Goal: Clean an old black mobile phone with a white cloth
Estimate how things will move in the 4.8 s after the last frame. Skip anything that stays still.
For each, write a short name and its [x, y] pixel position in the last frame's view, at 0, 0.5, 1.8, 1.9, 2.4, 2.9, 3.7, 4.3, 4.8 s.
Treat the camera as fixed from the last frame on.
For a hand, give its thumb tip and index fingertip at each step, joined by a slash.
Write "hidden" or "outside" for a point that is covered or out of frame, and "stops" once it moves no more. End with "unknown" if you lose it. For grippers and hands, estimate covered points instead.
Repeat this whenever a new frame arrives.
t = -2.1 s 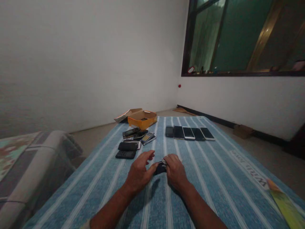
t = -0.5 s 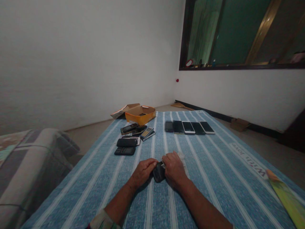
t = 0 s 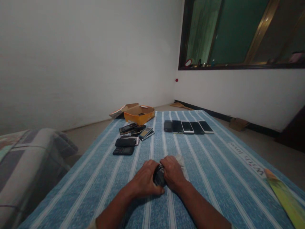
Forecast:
old black mobile phone: [159, 175] [160, 170] [164, 168] [164, 168] [163, 168] [161, 169] [161, 169] [161, 169] [156, 169]
white cloth: [178, 163] [174, 168] [170, 167] [170, 167] [160, 168] [162, 169] [162, 169] [161, 169] [161, 164]
left hand: [162, 190]/[161, 173] [158, 178]/[156, 173] [159, 178]/[156, 171] [157, 179]/[155, 171] [158, 178]/[156, 172] [157, 179]/[155, 172] [157, 180]/[155, 172] [156, 179]/[155, 172] [156, 175]/[155, 170]
right hand: [164, 165]/[161, 169] [158, 172]/[152, 169] [160, 180]/[149, 171] [159, 178]/[148, 173] [161, 177]/[155, 168] [164, 171]/[159, 165] [161, 174]/[156, 166] [162, 174]/[155, 166] [164, 173]/[156, 166]

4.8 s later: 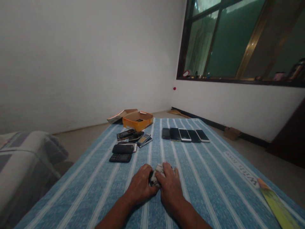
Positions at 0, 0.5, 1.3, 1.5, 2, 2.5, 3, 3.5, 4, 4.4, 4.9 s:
old black mobile phone: [154, 178] [159, 175] [154, 179] [159, 174] [157, 175] [158, 175] [157, 174] [155, 176] [154, 177] [158, 172] hidden
white cloth: [159, 173] [161, 175] [161, 172] [159, 173] [164, 168] [162, 168] [161, 167] [159, 170] [158, 171] [165, 169] [157, 171]
left hand: [154, 185]/[154, 179] [154, 184]/[154, 179] [154, 185]/[154, 179] [154, 184]/[156, 177] [153, 182]/[157, 169] [152, 179]/[157, 165] [151, 178]/[156, 163] [156, 181]/[159, 170] [157, 180]/[158, 173] [157, 173]/[158, 175] [154, 170]/[155, 178]
right hand: [162, 182]/[154, 174] [158, 183]/[153, 175] [156, 178]/[152, 174] [156, 180]/[150, 174] [171, 173]/[162, 163] [170, 174]/[160, 163] [169, 173]/[160, 163] [163, 177]/[156, 168] [164, 176]/[157, 167] [173, 172]/[164, 164] [160, 181]/[155, 168]

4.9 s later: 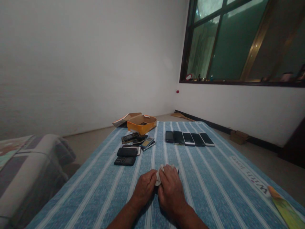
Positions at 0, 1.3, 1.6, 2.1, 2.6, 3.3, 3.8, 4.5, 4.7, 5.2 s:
white cloth: [161, 174] [168, 167] [163, 172] [174, 173] [173, 166] [165, 169] [166, 171] [169, 171] [171, 171] [173, 171]
left hand: [158, 173]/[159, 181] [161, 172]/[160, 183] [160, 173]/[160, 183] [160, 172]/[160, 182] [163, 175]/[167, 178] [165, 178]/[169, 181] [165, 178]/[168, 183] [168, 179]/[172, 182] [168, 180]/[172, 179] [167, 180]/[172, 177]
right hand: [163, 185]/[159, 171] [168, 177]/[162, 169] [165, 178]/[159, 171] [179, 172]/[173, 165] [175, 174]/[168, 167] [168, 179]/[159, 175] [168, 176]/[161, 171] [173, 171]/[167, 167] [175, 170]/[169, 165] [175, 166]/[171, 165]

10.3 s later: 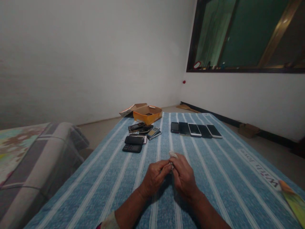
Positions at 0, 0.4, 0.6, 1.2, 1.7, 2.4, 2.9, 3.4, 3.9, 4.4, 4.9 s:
white cloth: [173, 158] [172, 156] [172, 157] [172, 157] [174, 157] [176, 161] [178, 158] [177, 159] [178, 159] [184, 158] [182, 158]
left hand: [171, 164]/[174, 172] [169, 162]/[172, 169] [170, 163]/[174, 168] [170, 162]/[175, 168] [169, 162]/[174, 168] [170, 163]/[176, 160] [170, 166]/[175, 161] stops
right hand: [175, 167]/[167, 161] [174, 168]/[165, 159] [176, 166]/[166, 159] [176, 167]/[166, 159] [178, 166]/[169, 155] [180, 165]/[173, 153] [173, 166]/[166, 157] [169, 167]/[164, 160] [169, 167]/[165, 160] [177, 163]/[172, 157] [176, 163]/[172, 157]

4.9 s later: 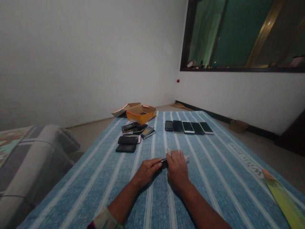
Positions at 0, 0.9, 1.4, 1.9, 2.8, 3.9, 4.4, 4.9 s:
right hand: [170, 161]/[166, 155] [166, 166]/[159, 158] [165, 166]/[159, 159] [169, 164]/[163, 156] [178, 159]/[171, 154] [170, 162]/[163, 157] [159, 176]/[150, 171] [160, 170]/[152, 164]

